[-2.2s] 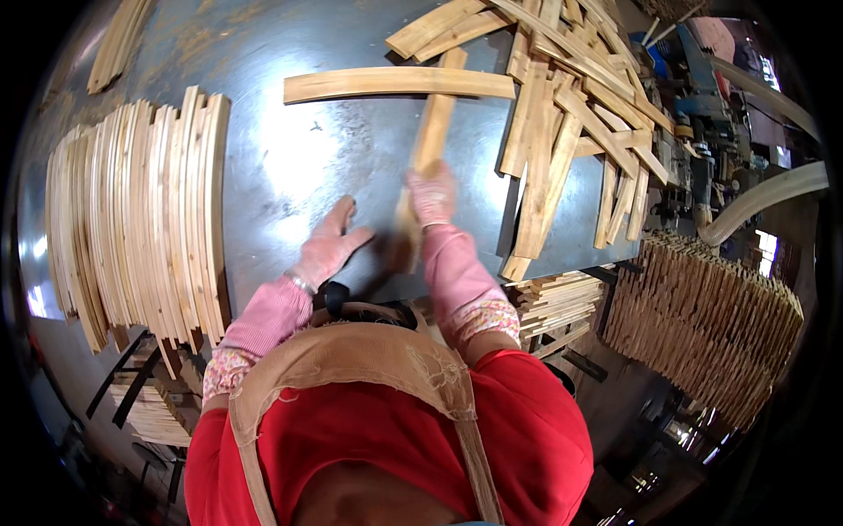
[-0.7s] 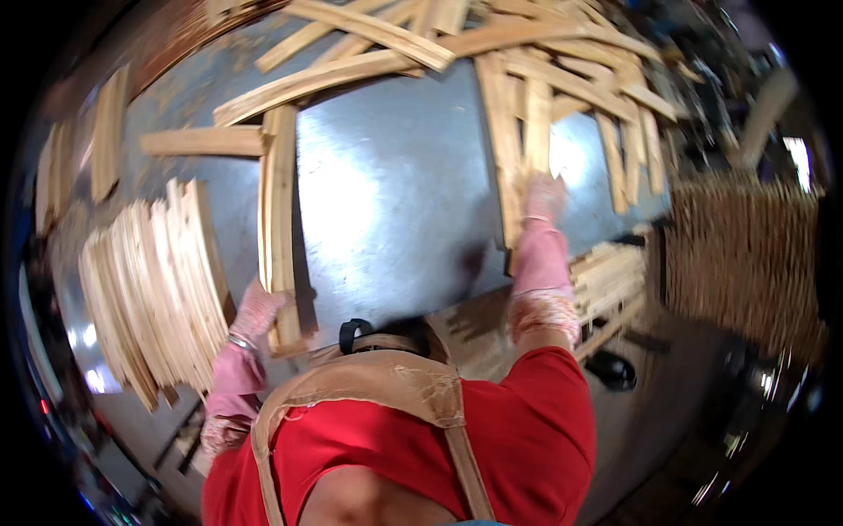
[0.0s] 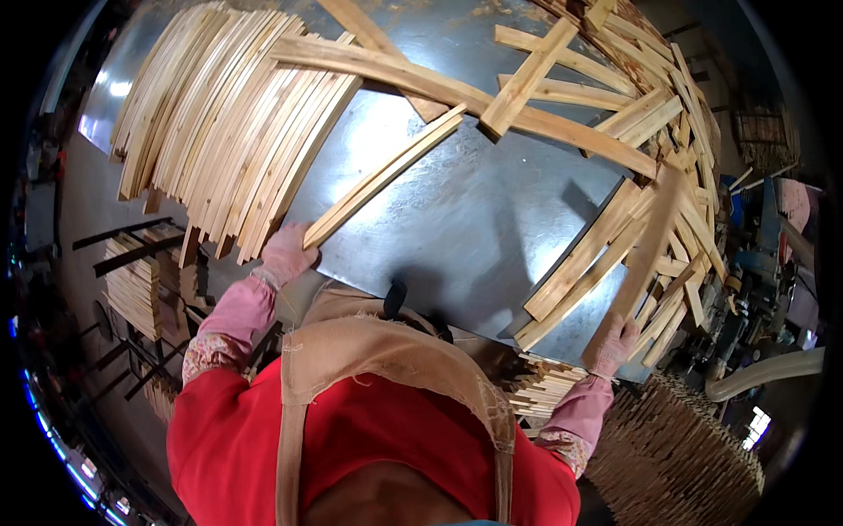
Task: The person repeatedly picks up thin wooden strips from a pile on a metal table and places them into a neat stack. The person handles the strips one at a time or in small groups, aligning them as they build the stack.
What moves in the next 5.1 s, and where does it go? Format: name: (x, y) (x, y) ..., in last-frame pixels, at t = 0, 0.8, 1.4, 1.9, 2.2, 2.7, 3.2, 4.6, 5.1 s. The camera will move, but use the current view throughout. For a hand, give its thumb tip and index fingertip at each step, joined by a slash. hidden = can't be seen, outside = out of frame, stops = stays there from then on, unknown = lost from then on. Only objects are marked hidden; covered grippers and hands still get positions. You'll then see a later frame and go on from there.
small bundle of wooden strips: (385, 178) (340, 226) (156, 112) (161, 119) (213, 111) (205, 120) (180, 134) stops
flat light wooden strip: (373, 42) (373, 42) (373, 42) (373, 42) (373, 42) (373, 42) (374, 23) (291, 166) hidden
long pale wooden strip: (382, 68) (316, 50) (452, 96) (343, 169) (349, 160) (352, 163) (343, 157) (343, 157) hidden
wide pale wooden strip: hidden hidden hidden hidden hidden hidden hidden (234, 169) (238, 58)
left hand: (315, 252)/(310, 226) (278, 310)/(269, 276) (131, 159)/(131, 151) (151, 142)/(161, 127) (188, 167)/(167, 127) (182, 159)/(156, 132) (287, 215)/(287, 189) (183, 257)/(208, 242) (223, 145)/(221, 136)
right hand: (618, 316)/(621, 312) (392, 85)/(399, 46) (451, 152)/(460, 148) (290, 208)/(329, 188) (287, 210)/(329, 184) (315, 183)/(337, 198) (403, 79)/(426, 51) (269, 164)/(271, 122) (228, 30)/(232, 10)

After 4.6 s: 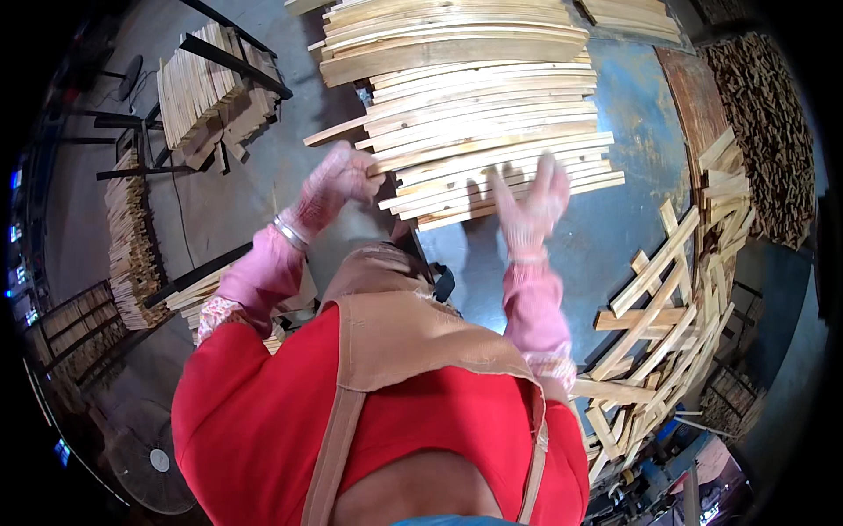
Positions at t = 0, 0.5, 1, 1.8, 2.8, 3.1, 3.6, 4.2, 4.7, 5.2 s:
wide pale wooden strip: (481, 149) (621, 130) (497, 51) hidden hidden hidden hidden hidden hidden hidden
yellowish wooden strip: hidden (674, 269) (674, 269) (648, 281) (607, 262) (585, 267) (538, 191) (502, 183) (502, 183) hidden
tan wooden strip: hidden (655, 328) (655, 328) (663, 321) (627, 307) (611, 296) (576, 222) (550, 219) (540, 212) hidden
orange-brown wooden strip: hidden (649, 323) (649, 323) (649, 323) (613, 309) (596, 294) (564, 215) (554, 166) (487, 79) (497, 73)
left hand: (346, 154)/(378, 164) (527, 149)/(509, 118) (420, 69)/(417, 50) (597, 275)/(585, 277) (532, 296)/(535, 286) (499, 297)/(510, 271) (446, 248)/(467, 222) (430, 200)/(440, 177) (375, 99)/(379, 83) (476, 145)/(477, 124)
right hand: (503, 175)/(543, 155) (667, 143)/(653, 93) (494, 198)/(514, 207) (607, 342)/(623, 346) (578, 325)/(581, 305) (531, 292)/(538, 281) (462, 230)/(474, 226) (520, 207)/(507, 194) (501, 199)/(524, 205) (569, 369)/(581, 386)

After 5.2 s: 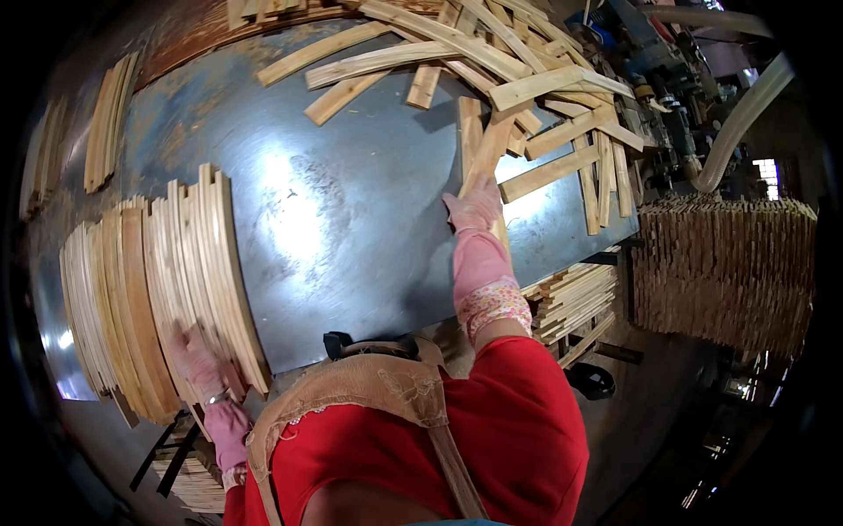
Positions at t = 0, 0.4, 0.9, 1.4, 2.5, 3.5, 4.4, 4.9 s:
golden-brown wooden strip: (489, 155) (428, 216) (348, 248) (244, 279) hidden hidden hidden hidden
yellow streaked wooden strip: (496, 234) (496, 234) (499, 246) (399, 194) (144, 317) hidden hidden hidden
light wooden strip: (470, 131) (470, 131) (470, 131) (470, 131) (291, 248) hidden hidden hidden
knotted pale wooden strip: hidden hidden hidden hidden (246, 111) (267, 83) (258, 233) (251, 261)
dark-streaked wooden strip: hidden hidden hidden hidden hidden (346, 88) (317, 192) (281, 191)
left hand: (193, 325)/(182, 319) (430, 234)/(422, 235) (315, 344)/(303, 329) (371, 283)/(348, 264) (150, 365)/(145, 365) (259, 126)/(245, 110) (275, 316)/(253, 298) (307, 296)/(300, 290)
right hand: (451, 194)/(478, 178) (449, 258)/(463, 232) (508, 267)/(492, 259) (408, 217)/(397, 202) (308, 299)/(311, 258) (394, 106)/(393, 76) (324, 182)/(315, 192) (314, 237)/(307, 222)

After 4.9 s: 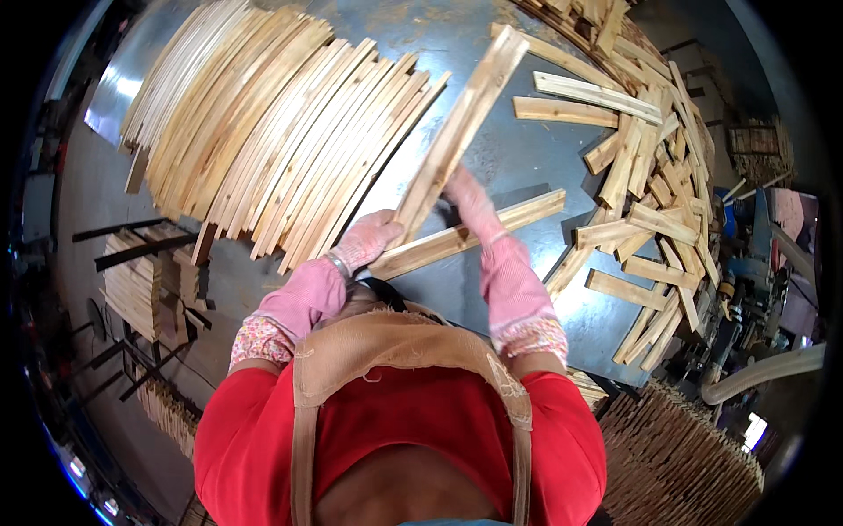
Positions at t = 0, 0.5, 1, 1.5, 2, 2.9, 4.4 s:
dark-streaked wooden strip: (458, 131) outside hidden hidden hidden hidden hidden
brownish wooden strip: (468, 234) (496, 240) (488, 213) (391, 161) hidden hidden hidden
smooth tan wooden strip: hidden (651, 157) (654, 142) (583, 188) (472, 222) hidden hidden
whitish wooden strip: (597, 95) (597, 95) (597, 95) (597, 95) (597, 95) (433, 126) hidden
knotty wooden strip: hidden hidden hidden (584, 170) (503, 192) (462, 202) hidden
honey-colored wooden strip: hidden hidden hidden hidden (544, 255) (544, 255) (537, 232)
plain tan wooden strip: hidden hidden hidden (567, 247) (567, 247) (567, 247) (554, 234)
left hand: (405, 225)/(396, 215) (590, 18)/(567, 3) (435, 254)/(424, 242) (458, 223)/(451, 194) (410, 249)/(397, 241) (405, 209)/(400, 167) (509, 267)/(510, 264)
right hand: (454, 188)/(453, 171) (488, 244)/(492, 228) (604, 169)/(624, 169) (570, 191)/(561, 179) (497, 218)/(489, 212) (439, 265)/(441, 246) (545, 270)/(543, 258)

